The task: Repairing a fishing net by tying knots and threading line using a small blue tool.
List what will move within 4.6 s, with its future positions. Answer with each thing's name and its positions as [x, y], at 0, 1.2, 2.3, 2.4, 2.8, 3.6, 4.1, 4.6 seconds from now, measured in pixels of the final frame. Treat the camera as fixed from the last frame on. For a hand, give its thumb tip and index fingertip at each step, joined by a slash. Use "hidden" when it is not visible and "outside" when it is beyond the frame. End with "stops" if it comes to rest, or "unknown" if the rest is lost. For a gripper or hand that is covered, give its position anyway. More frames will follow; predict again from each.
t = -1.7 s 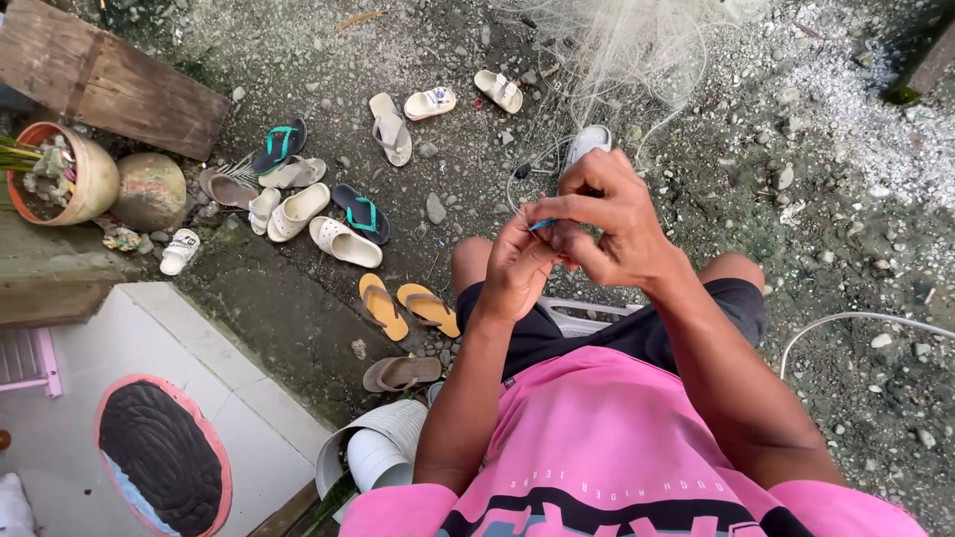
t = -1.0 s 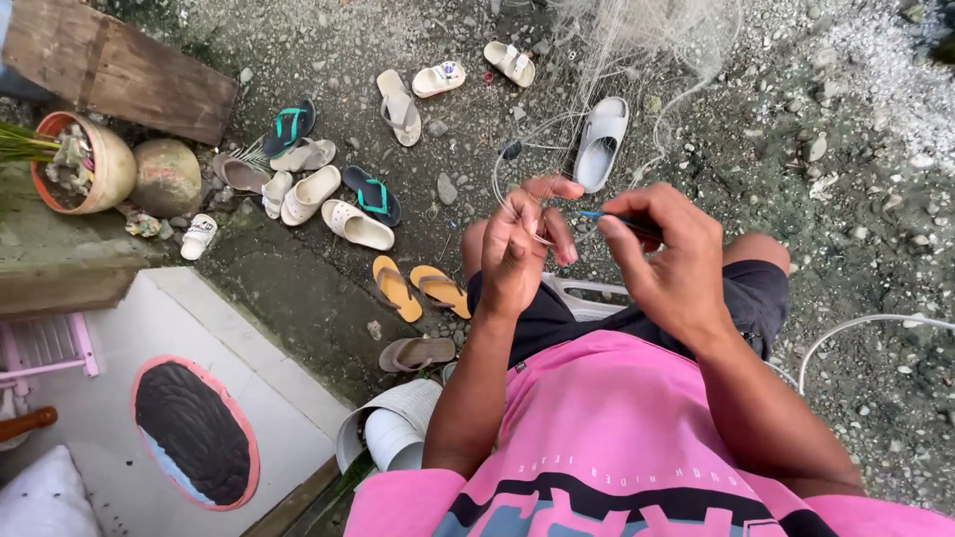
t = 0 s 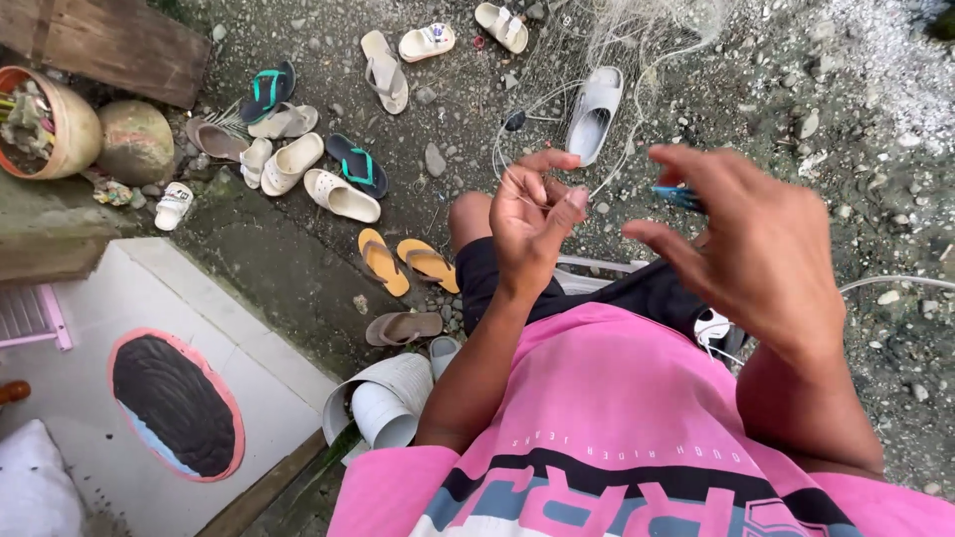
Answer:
small blue netting needle: [676, 195] [667, 289] [704, 268] [715, 287] [795, 263] [592, 181] [660, 239] [588, 253]
clear fishing net with weighted edge line: [589, 52] [564, 103] [592, 98] [594, 92] [586, 85] [606, 75] [573, 79] [572, 87]
left hand: [578, 195]/[541, 201] [588, 229]/[567, 231] [585, 206]/[543, 218] [592, 204]/[545, 212] [541, 173]/[562, 185] [554, 181]/[569, 200] [520, 166]/[541, 164] [531, 174]/[514, 206]
right hand: [630, 235]/[657, 167] [616, 279]/[602, 265] [629, 264]/[616, 252] [640, 269]/[624, 243] [733, 272]/[724, 197] [596, 181]/[595, 156] [609, 267]/[633, 213] [534, 369]/[505, 351]

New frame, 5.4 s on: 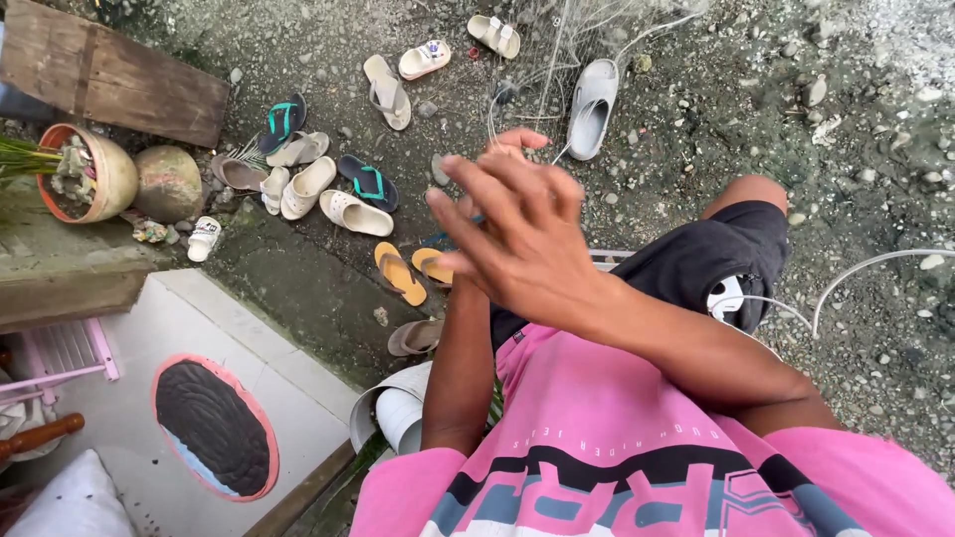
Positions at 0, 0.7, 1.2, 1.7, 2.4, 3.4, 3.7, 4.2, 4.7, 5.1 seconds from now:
small blue netting needle: [445, 236] [413, 208] [411, 229] [423, 235] [426, 242] [420, 232] [411, 217] [420, 209] [473, 223] [580, 129]
clear fishing net with weighted edge line: [555, 63] [525, 42] [517, 38] [524, 54] [516, 79] [510, 91] [505, 90] [530, 68] [526, 63] [522, 62]
left hand: [514, 179]/[510, 162] [443, 153]/[459, 165] [450, 169]/[465, 179] [473, 170]/[488, 180] [472, 178]/[488, 186] [472, 175]/[487, 186] [456, 169]/[469, 180] [468, 160]/[479, 169] [494, 182]/[484, 172] [496, 185]/[469, 176]
right hand: [444, 266]/[439, 203] [589, 270]/[587, 265] [588, 196]/[576, 188] [521, 154]/[516, 150] [527, 153]/[520, 158] [516, 161]/[521, 159] [571, 162]/[572, 166] [576, 255]/[575, 240] [468, 233]/[437, 196] [598, 128]/[580, 116]

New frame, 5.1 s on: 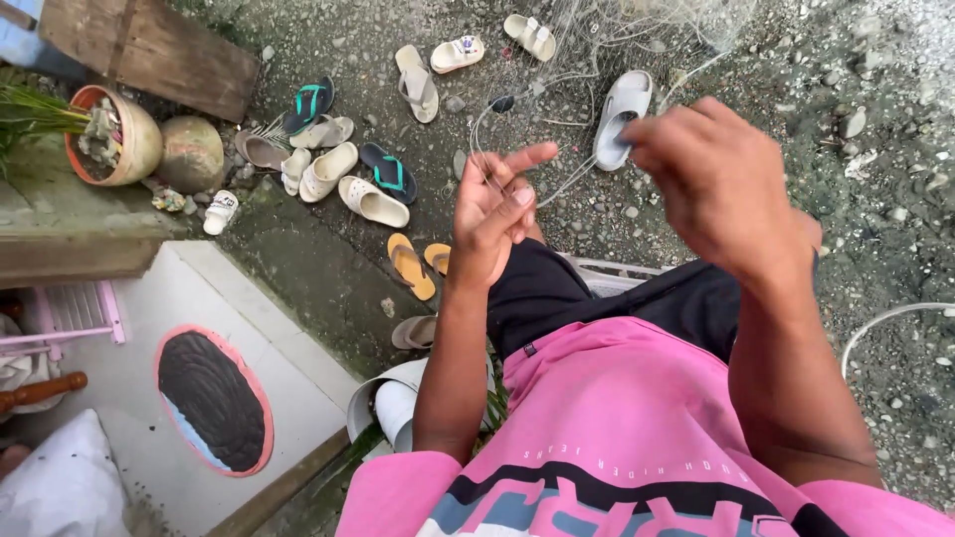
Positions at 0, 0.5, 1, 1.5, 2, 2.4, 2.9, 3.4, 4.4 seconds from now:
small blue netting needle: [624, 142] [569, 162] [565, 173] [572, 175] [572, 165] [564, 160] [555, 155] [525, 384] [468, 270]
clear fishing net with weighted edge line: [570, 67] [571, 69] [575, 72] [582, 74] [587, 54] [564, 57] [569, 62] [557, 60] [549, 77]
left hand: [529, 191]/[501, 179] [539, 202]/[511, 191] [543, 203]/[515, 184] [550, 205]/[525, 186] [537, 196]/[516, 178] [469, 158]/[498, 178] [512, 164]/[515, 189] [517, 169]/[504, 168] [538, 172]/[498, 164]
right hand: [643, 143]/[625, 128] [581, 157]/[593, 156] [583, 166]/[584, 165] [587, 170]/[588, 169] [547, 191]/[531, 182] [580, 354]/[562, 351] [558, 147]/[575, 147] [499, 385]/[490, 376] [486, 240]/[451, 238]

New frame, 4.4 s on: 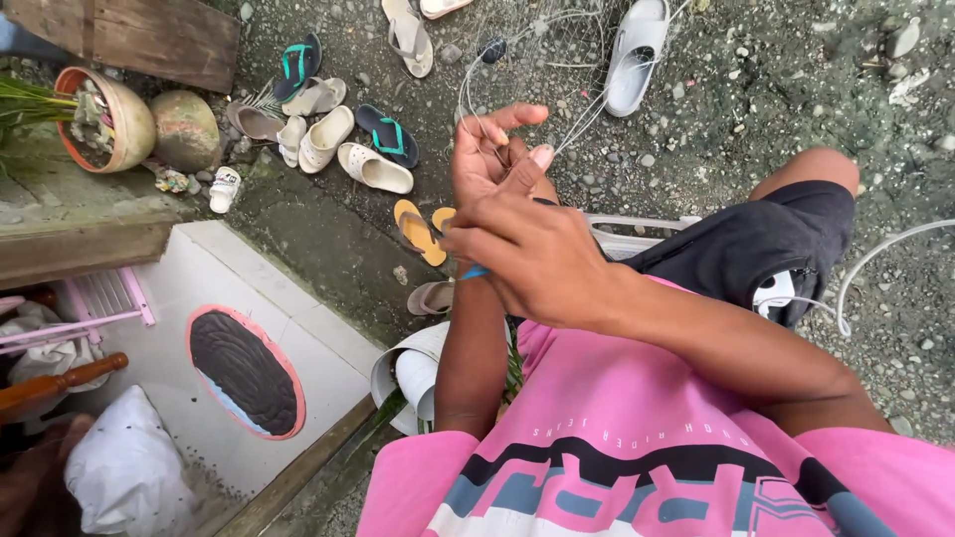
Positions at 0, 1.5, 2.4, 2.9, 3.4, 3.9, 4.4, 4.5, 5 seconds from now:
small blue netting needle: [472, 274] [493, 337] [601, 136] [594, 132] [581, 185] [566, 245] [696, 203] [722, 246] [566, 330]
clear fishing net with weighted edge line: [552, 37] [561, 43] [589, 29] [606, 23] [599, 17] [581, 30] [569, 41] stops
left hand: [544, 150]/[498, 143] [567, 165]/[526, 175] [546, 136]/[547, 165] [559, 139]/[561, 167] [550, 139]/[565, 150] [545, 141]/[537, 167] [587, 160]/[536, 171] [588, 161]/[540, 173] [579, 174]/[552, 175]
right hand: [488, 241]/[451, 240] [449, 309]/[420, 305] [610, 121]/[617, 126] [625, 127]/[593, 107] [639, 178]/[590, 154] [579, 251]/[537, 213] [672, 224]/[687, 179] [679, 245]/[662, 245] [538, 322]/[525, 328]

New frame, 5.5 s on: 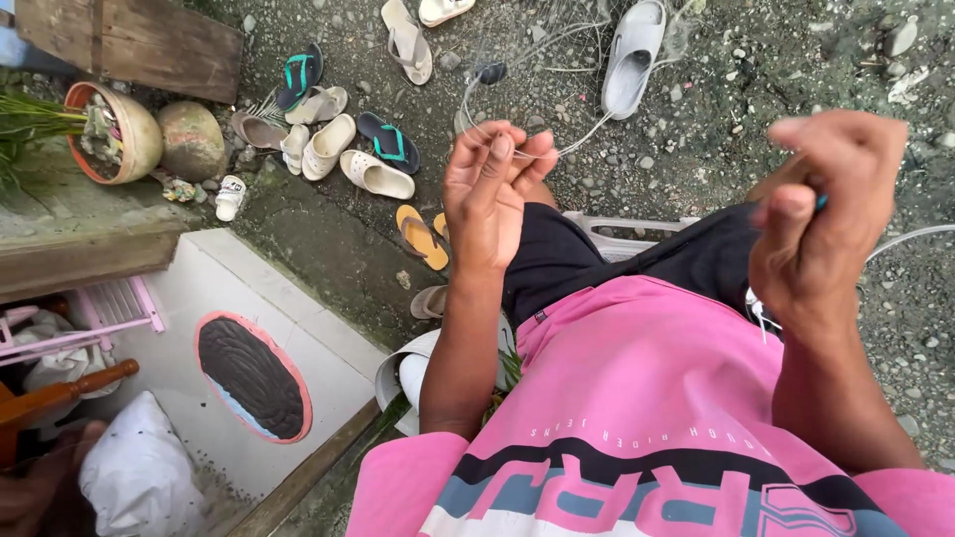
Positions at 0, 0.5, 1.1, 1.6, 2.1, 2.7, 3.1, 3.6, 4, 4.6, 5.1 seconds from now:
small blue netting needle: [818, 203] [616, 146] [632, 180] [648, 199] [622, 177] [618, 182] [572, 186] [652, 188] [626, 168] [650, 150] [631, 139]
clear fishing net with weighted edge line: [552, 45] [597, 33] [598, 51] [595, 61] [593, 65] [572, 74] [564, 69] [570, 46] [567, 44] [608, 6] [586, 2]
left hand: [502, 143]/[507, 129] [525, 156]/[537, 146] [571, 179]/[549, 187] [576, 185]/[556, 189] [588, 194]/[561, 192] [585, 201]/[561, 198] [568, 193]/[542, 196] [531, 177]/[528, 172] [516, 167]/[528, 167] [554, 151]/[568, 137] [535, 146]/[550, 126]
right hand: [719, 231]/[697, 168] [559, 159]/[562, 157] [599, 183]/[599, 185] [619, 174]/[621, 176] [639, 147]/[622, 125] [621, 161]/[619, 149] [599, 184]/[591, 176] [599, 202]/[593, 138] [558, 172]/[556, 170] [593, 142]/[582, 147] [560, 146]/[556, 146]

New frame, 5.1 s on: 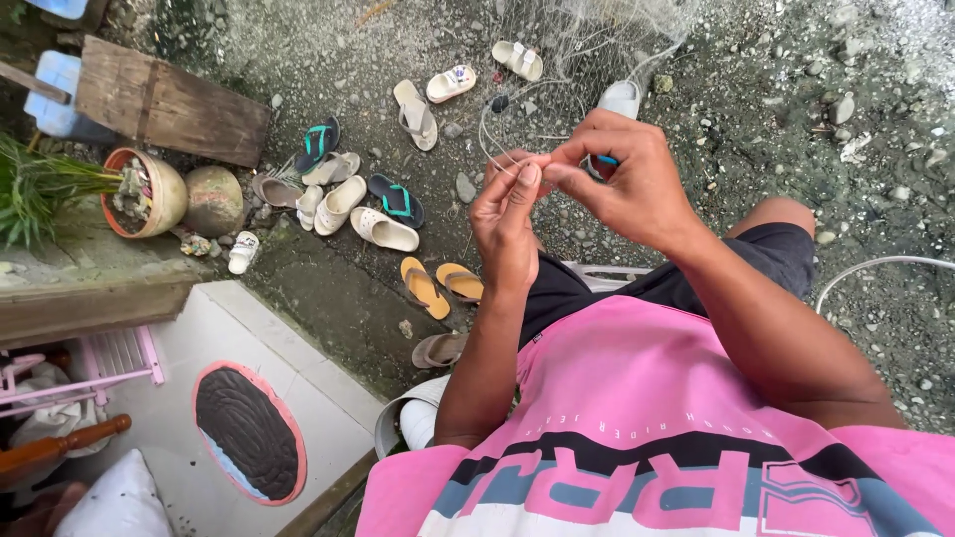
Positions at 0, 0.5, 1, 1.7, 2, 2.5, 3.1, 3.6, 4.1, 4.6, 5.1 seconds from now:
small blue netting needle: [607, 161] [632, 150] [585, 176] [598, 183] [577, 200] [572, 210] [634, 180] [613, 212] [605, 204] [645, 258] [616, 191]
clear fishing net with weighted edge line: [567, 63] [564, 52] [546, 82] [552, 107] [547, 115] [552, 119] [559, 124] [566, 126] [577, 117] [559, 116] [567, 103]
left hand: [532, 170]/[543, 156] [507, 164]/[522, 153] [522, 184]/[529, 169] [539, 205]/[546, 194] [538, 210]/[538, 202] [544, 207]/[544, 210] [572, 220]/[558, 216] [581, 230]/[566, 225] [584, 225]/[573, 217] [542, 222]/[520, 217] [545, 252]/[521, 224]
right hand: [552, 169]/[549, 168] [572, 157]/[568, 140] [555, 177]/[561, 177] [545, 190]/[549, 188] [549, 198]/[556, 198] [575, 214]/[577, 195] [640, 204]/[621, 164] [606, 210]/[610, 203] [575, 252]/[557, 236] [629, 273]/[647, 234] [615, 192]/[612, 190]

